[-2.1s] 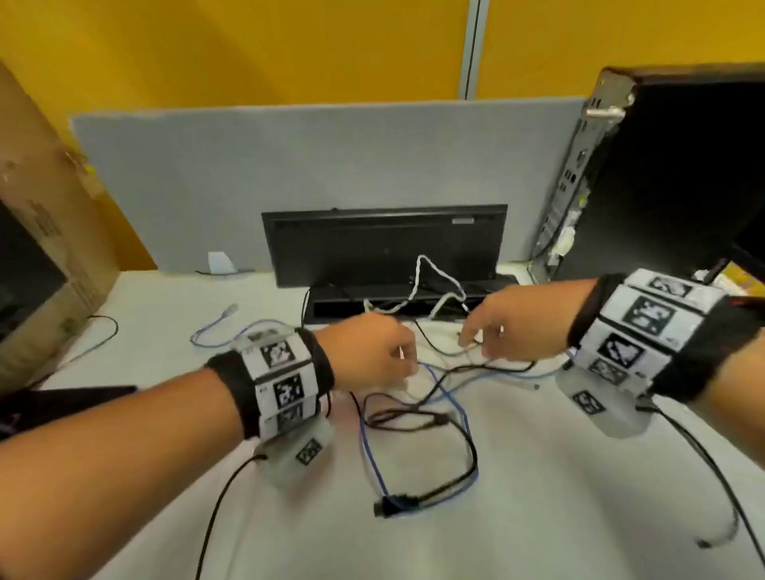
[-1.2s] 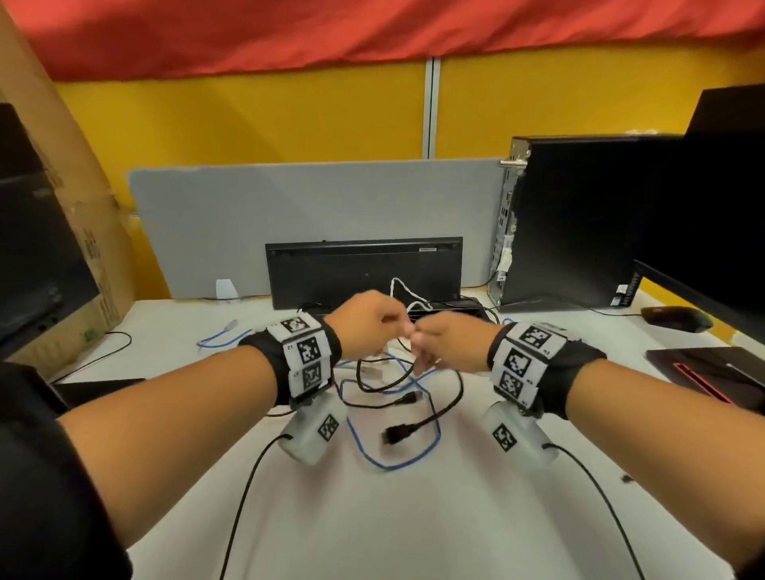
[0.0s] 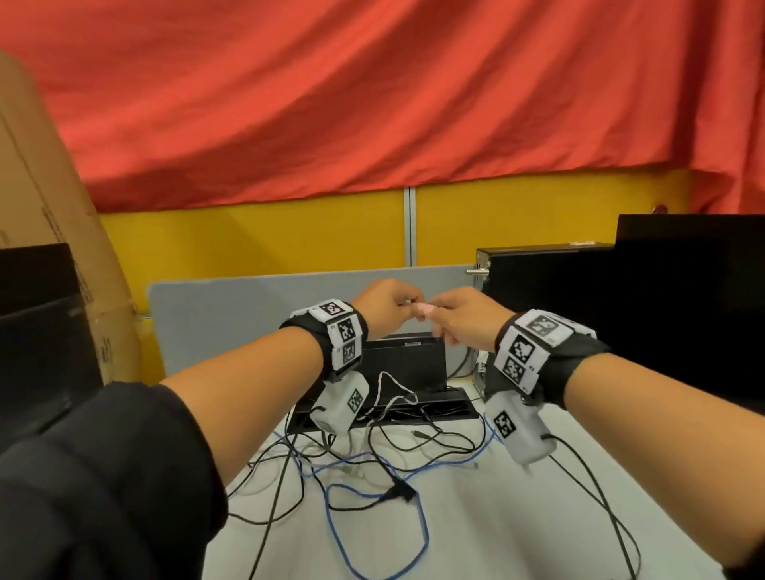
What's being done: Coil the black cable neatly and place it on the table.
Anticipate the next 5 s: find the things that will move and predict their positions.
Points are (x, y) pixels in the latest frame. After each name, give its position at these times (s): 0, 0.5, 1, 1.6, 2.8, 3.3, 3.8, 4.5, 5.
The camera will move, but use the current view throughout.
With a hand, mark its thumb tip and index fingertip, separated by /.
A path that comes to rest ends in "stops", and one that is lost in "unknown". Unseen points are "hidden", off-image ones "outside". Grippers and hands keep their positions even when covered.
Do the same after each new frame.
thick black cable: (417, 306) (422, 298) (425, 290) (414, 311) (441, 315) (408, 370) (406, 368) (402, 340) (371, 330)
left hand: (425, 305)/(420, 319) (349, 295)/(343, 314) (325, 296)/(320, 315) (393, 308)/(387, 330) (350, 332)/(350, 352) (373, 326)/(381, 305) (408, 369)/(428, 365) (387, 332)/(419, 345) (350, 273)/(359, 267)
right hand: (419, 306)/(421, 326) (499, 288)/(499, 301) (529, 303)/(521, 315) (431, 308)/(428, 320) (472, 308)/(474, 329) (412, 400)/(426, 421) (405, 376)/(418, 383) (423, 338)/(434, 347) (411, 360)/(419, 359)

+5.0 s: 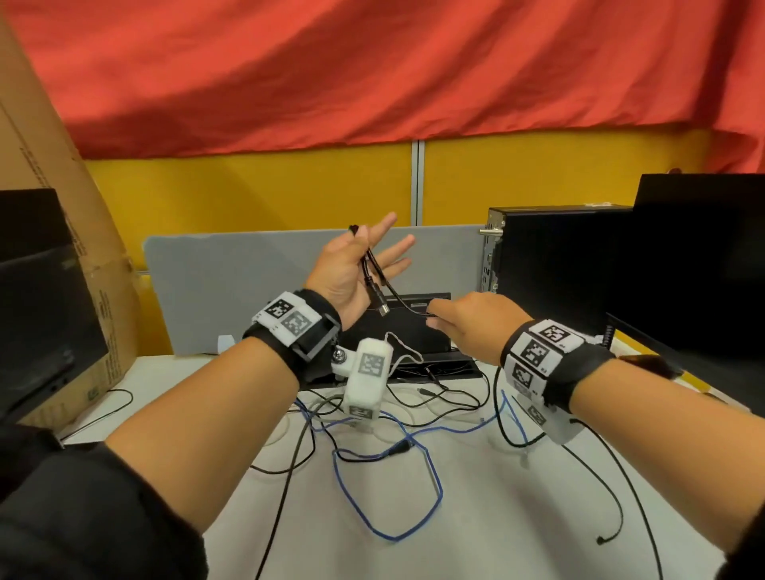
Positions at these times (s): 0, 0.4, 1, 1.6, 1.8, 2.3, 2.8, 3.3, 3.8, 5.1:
thick black cable: (388, 287) (397, 297) (408, 290) (378, 287) (395, 297) (399, 304) (404, 302) (411, 323) (406, 327) (404, 321)
left hand: (369, 226)/(377, 220) (403, 274)/(413, 259) (407, 269)/(440, 273) (395, 287)/(398, 284) (400, 281)/(405, 317) (391, 268)/(390, 304) (388, 279)/(381, 318) (410, 278)/(392, 326) (398, 279)/(398, 305) (403, 288)/(396, 309)
right hand: (428, 318)/(435, 317) (410, 291)/(426, 285) (431, 286)/(420, 292) (398, 319)/(407, 329) (414, 290)/(408, 291) (414, 299)/(415, 316) (403, 311)/(399, 267) (417, 314)/(412, 328) (403, 331)/(397, 326) (421, 305)/(414, 313)

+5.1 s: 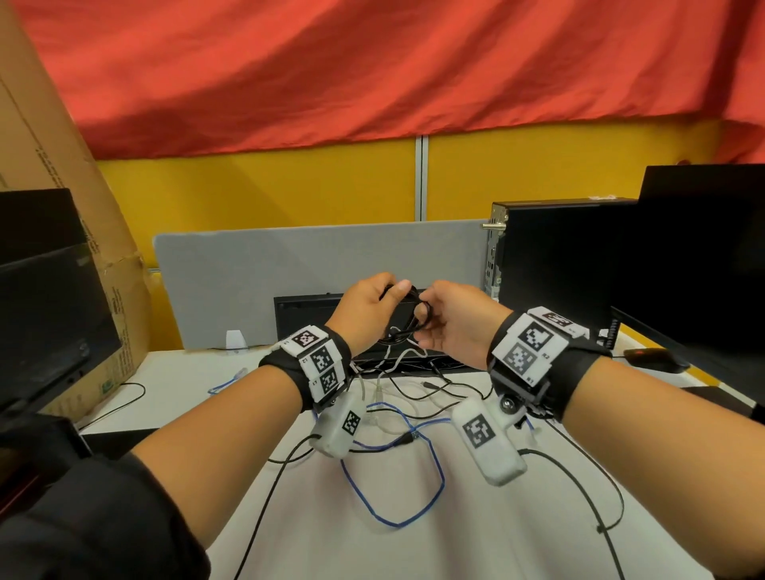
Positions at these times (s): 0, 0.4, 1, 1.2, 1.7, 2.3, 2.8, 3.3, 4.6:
thick black cable: (405, 313) (388, 313) (407, 306) (409, 309) (405, 316) (397, 305) (380, 310) (384, 314) (404, 319)
left hand: (404, 282)/(398, 302) (383, 279)/(377, 303) (390, 270)/(399, 293) (398, 276)/(406, 301) (400, 305)/(411, 312) (385, 290)/(395, 302) (366, 298)/(376, 312) (373, 305)/(375, 322) (394, 317)/(404, 324)
right hand: (422, 298)/(415, 305) (425, 292)/(419, 305) (430, 306)/(414, 305) (422, 313)/(415, 314) (411, 318)/(398, 305) (414, 322)/(420, 334) (397, 320)/(409, 345) (423, 312)/(428, 337) (421, 326)/(419, 317)

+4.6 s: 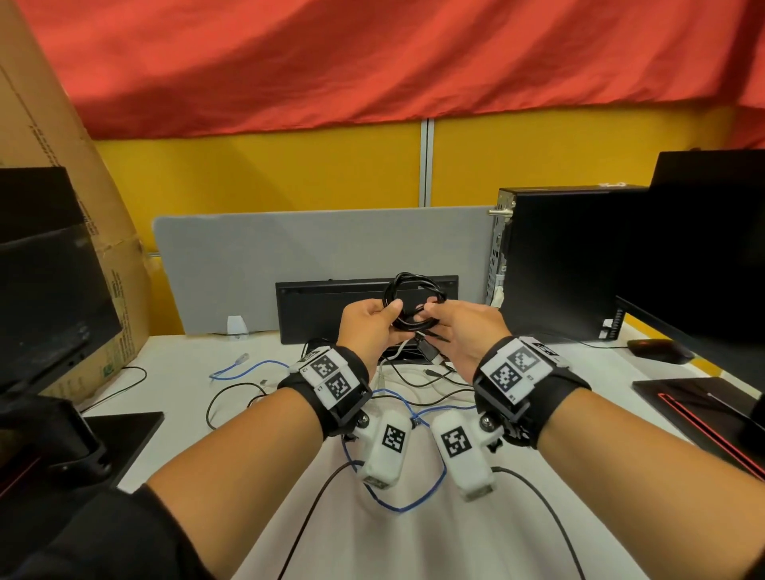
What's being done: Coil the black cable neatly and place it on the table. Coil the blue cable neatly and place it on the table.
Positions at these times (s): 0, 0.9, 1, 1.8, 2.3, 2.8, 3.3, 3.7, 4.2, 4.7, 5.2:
thick black cable: (414, 301) (390, 314) (383, 321) (279, 429) (263, 497) (268, 485) stops
blue ethernet cable: (418, 419) (418, 419) (418, 419) (418, 419) (356, 473) (380, 429) (425, 251) (439, 220) (427, 224) (445, 224) (431, 300)
left hand: (398, 303)/(408, 310) (379, 316)/(391, 316) (373, 319)/(383, 317) (288, 408)/(284, 408) (279, 470)/(262, 459) (397, 418)/(386, 422) (373, 251)/(372, 270) (355, 223)/(356, 241) (421, 219)/(417, 237) (347, 224)/(347, 241) (414, 230)/(412, 247)
right hand: (426, 312)/(424, 304) (419, 305)/(401, 297) (400, 316)/(392, 303) (338, 444)/(354, 444) (373, 514)/(382, 502) (382, 440)/(389, 449) (471, 242)/(477, 257) (526, 232)/(520, 244) (428, 212)/(429, 224) (540, 216)/(533, 224) (425, 243)/(424, 233)

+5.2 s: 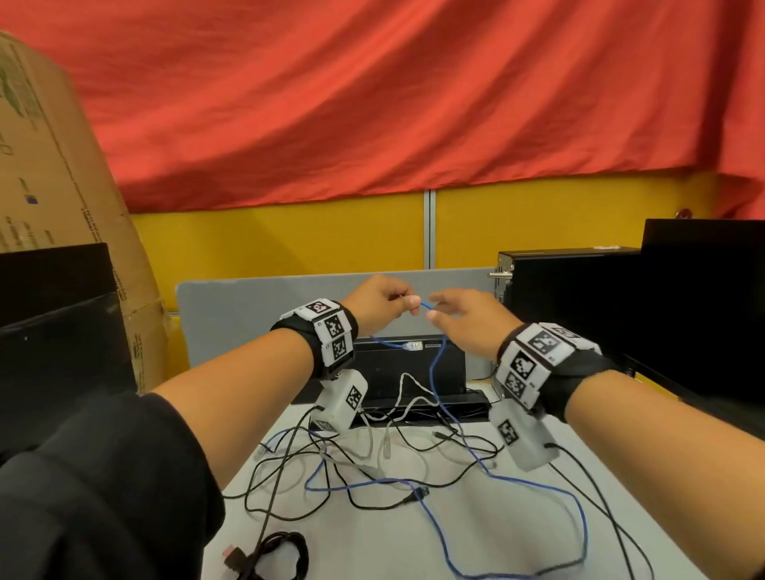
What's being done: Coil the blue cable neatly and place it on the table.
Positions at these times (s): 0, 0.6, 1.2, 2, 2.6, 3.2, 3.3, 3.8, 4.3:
blue ethernet cable: (435, 365) (441, 316) (441, 356) (423, 375) (413, 362) (387, 373) (393, 372) (411, 370) (387, 348)
left hand: (417, 298)/(416, 313) (358, 316)/(352, 335) (374, 306)/(396, 299) (406, 377)/(439, 365) (399, 327)/(424, 331) (386, 331)/(405, 322) (399, 346)/(420, 339) (417, 351)/(443, 364) (375, 308)/(402, 315)
right hand: (427, 311)/(427, 299) (483, 309)/(506, 333) (468, 377)/(480, 401) (425, 333)/(437, 357) (430, 373)/(427, 399) (404, 400)/(405, 423) (409, 385)/(417, 405) (428, 338)/(434, 356) (412, 401)/(412, 424)

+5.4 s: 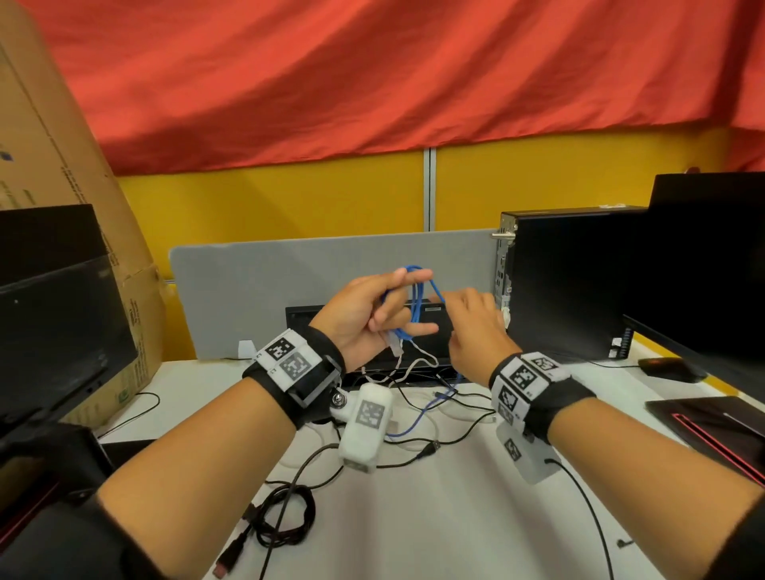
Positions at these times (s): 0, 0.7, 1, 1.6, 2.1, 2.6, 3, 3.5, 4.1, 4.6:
blue ethernet cable: (410, 304) (398, 305) (403, 296) (383, 293) (400, 282) (403, 283) (420, 285) (411, 308) (373, 300) (375, 282)
left hand: (408, 277)/(435, 282) (374, 265)/(400, 266) (387, 257)/(414, 256) (375, 253)/(391, 257) (418, 295)/(417, 281) (411, 293)/(412, 297) (425, 293)/(409, 317) (402, 272)/(433, 282) (372, 267)/(388, 273) (370, 250)/(385, 246)
right hand: (460, 337)/(437, 299) (418, 346)/(401, 361) (404, 324)/(407, 346) (416, 347)/(410, 340) (420, 325)/(431, 337) (435, 294)/(426, 317) (465, 258)/(452, 286) (446, 336)/(424, 336) (409, 350)/(422, 387) (437, 338)/(426, 349)

